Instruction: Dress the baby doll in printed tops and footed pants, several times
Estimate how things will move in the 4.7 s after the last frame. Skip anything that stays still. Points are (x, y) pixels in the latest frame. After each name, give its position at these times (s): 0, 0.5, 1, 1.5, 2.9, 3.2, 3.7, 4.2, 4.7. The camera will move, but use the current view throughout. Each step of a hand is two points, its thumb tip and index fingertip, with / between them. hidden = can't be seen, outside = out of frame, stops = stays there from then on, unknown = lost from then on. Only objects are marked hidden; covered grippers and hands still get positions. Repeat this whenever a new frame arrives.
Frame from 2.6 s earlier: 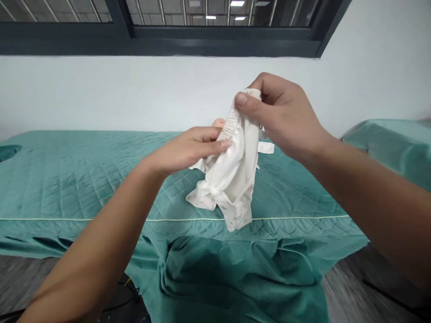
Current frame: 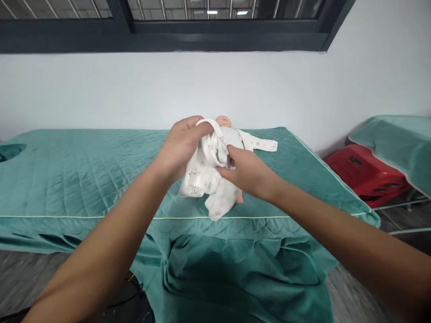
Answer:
white printed baby pants: (210, 170) (215, 169) (231, 169) (241, 167) (191, 171) (203, 164) (219, 171) (233, 170) (238, 184)
left hand: (214, 128)/(204, 136) (197, 125)/(200, 146) (207, 137)/(205, 141) (235, 148)/(232, 158) outside/(169, 83) (159, 43)/(169, 110) (223, 125)/(210, 128) (228, 114)/(231, 125) (256, 156)/(253, 155)
right hand: (217, 168)/(224, 165) (241, 146)/(239, 148) (242, 132)/(239, 142) unknown

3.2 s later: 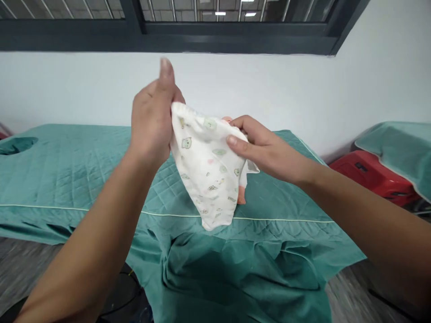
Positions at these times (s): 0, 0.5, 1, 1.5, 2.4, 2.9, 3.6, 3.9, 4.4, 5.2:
white printed baby pants: (209, 163) (224, 170) (237, 170) (241, 184) (230, 179) (237, 170) (236, 175) (235, 173) (235, 173) (237, 187)
left hand: (174, 47)/(179, 110) (230, 126)/(217, 129) (235, 115)/(236, 127) (260, 158)/(257, 157) (225, 139)/(228, 142) unknown

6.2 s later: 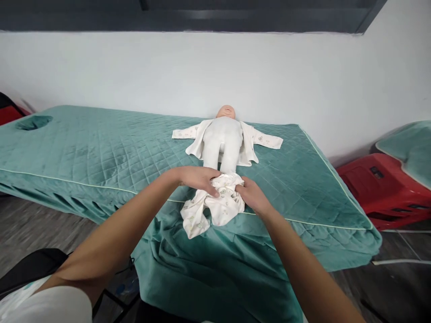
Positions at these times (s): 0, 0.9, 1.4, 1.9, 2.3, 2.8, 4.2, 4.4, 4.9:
white printed baby pants: (217, 203) (221, 183) (233, 181) (225, 170) (223, 164) (218, 166) (220, 162) (220, 163) (218, 166)
left hand: (221, 198)/(225, 190) (225, 163)/(232, 150) (238, 167)/(239, 154) (225, 149)/(229, 139) (227, 141)/(227, 133) (220, 139)/(218, 136) (221, 138)/(221, 139) (226, 153)/(225, 149) (220, 142)/(218, 142)
right hand: (235, 186)/(232, 185) (243, 161)/(242, 159) (243, 160)/(246, 155) (243, 146)/(242, 144) (244, 143)/(246, 137) (215, 144)/(219, 143) (224, 134)/(227, 134) (225, 134)/(227, 134) (218, 152)/(216, 149)

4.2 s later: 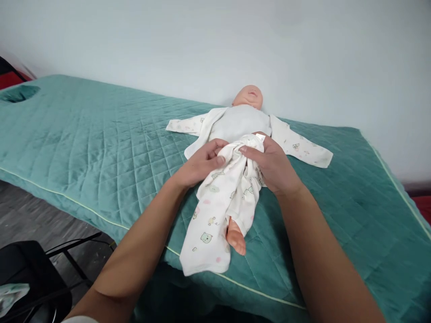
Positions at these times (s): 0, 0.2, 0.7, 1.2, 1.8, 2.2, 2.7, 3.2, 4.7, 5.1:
white printed baby pants: (225, 196) (225, 195) (221, 198) (227, 189) (230, 201) (234, 210) (227, 213) (225, 216) (220, 182) (220, 184)
left hand: (232, 156)/(232, 150) (237, 183)/(237, 170) (230, 158)/(227, 154) (233, 166)/(236, 158) (223, 201)/(216, 204) (214, 254)/(214, 237) (201, 248)/(196, 239) (204, 228)/(207, 222) (206, 150)/(210, 146) (200, 133)/(205, 134)
right hand: (240, 146)/(244, 144) (241, 146)/(244, 144) (224, 176)/(221, 166) (231, 156)/(235, 153) (235, 171)/(230, 171) (234, 174)/(229, 175) (232, 183)/(232, 188) (229, 189)/(233, 192) (236, 156)/(238, 160) (277, 127)/(265, 135)

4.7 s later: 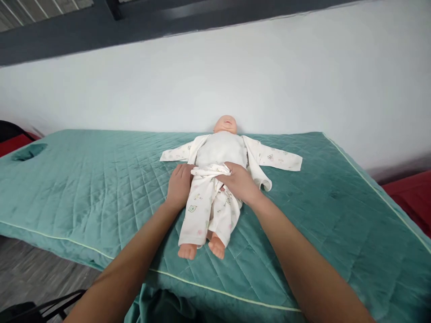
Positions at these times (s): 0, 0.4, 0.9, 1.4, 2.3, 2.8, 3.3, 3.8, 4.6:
white printed baby pants: (211, 201) (211, 203) (217, 211) (217, 211) (214, 217) (212, 218) (213, 216) (213, 215) (217, 209)
white printed baby top: (222, 153) (222, 153) (221, 156) (220, 158) (213, 148) stops
left hand: (194, 175)/(197, 171) (186, 162)/(191, 162) (197, 152)/(193, 161) (181, 156)/(179, 161) (205, 177)/(209, 172) (209, 170)/(215, 166) (212, 168)/(220, 167) (213, 164)/(216, 167) (200, 159)/(199, 159)
right hand: (218, 176)/(220, 178) (240, 149)/(235, 155) (250, 159)/(257, 151) (259, 163)/(267, 151) (235, 163)/(234, 167) (214, 178)/(216, 174) (219, 167)/(222, 166) (219, 170)/(217, 171) (234, 166)/(237, 175)

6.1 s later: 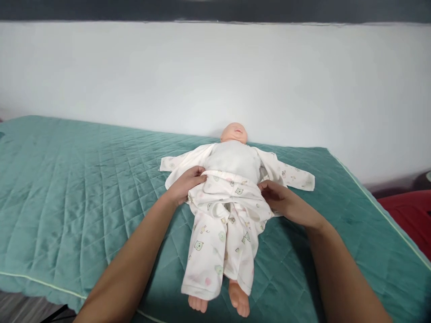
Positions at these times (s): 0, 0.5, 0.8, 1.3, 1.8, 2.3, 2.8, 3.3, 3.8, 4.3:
white printed baby pants: (224, 226) (224, 226) (226, 225) (228, 223) (231, 223) (232, 224) (230, 230) (228, 233) (228, 227) (230, 218)
left hand: (211, 178)/(207, 176) (209, 181)/(212, 179) (207, 179)/(206, 176) (213, 185)/(220, 175) (213, 179)/(216, 168) (203, 179)/(206, 179) (216, 179)/(215, 173) (219, 183)/(215, 182) (218, 170)/(214, 172) (221, 153)/(215, 157)
right hand: (258, 199)/(257, 195) (253, 205)/(257, 198) (257, 191)/(261, 186) (250, 192)/(255, 184) (254, 191)/(258, 185) (255, 186)/(258, 180) (249, 192)/(254, 187) (251, 190)/(251, 193) (248, 183)/(253, 189) (247, 157)/(254, 163)

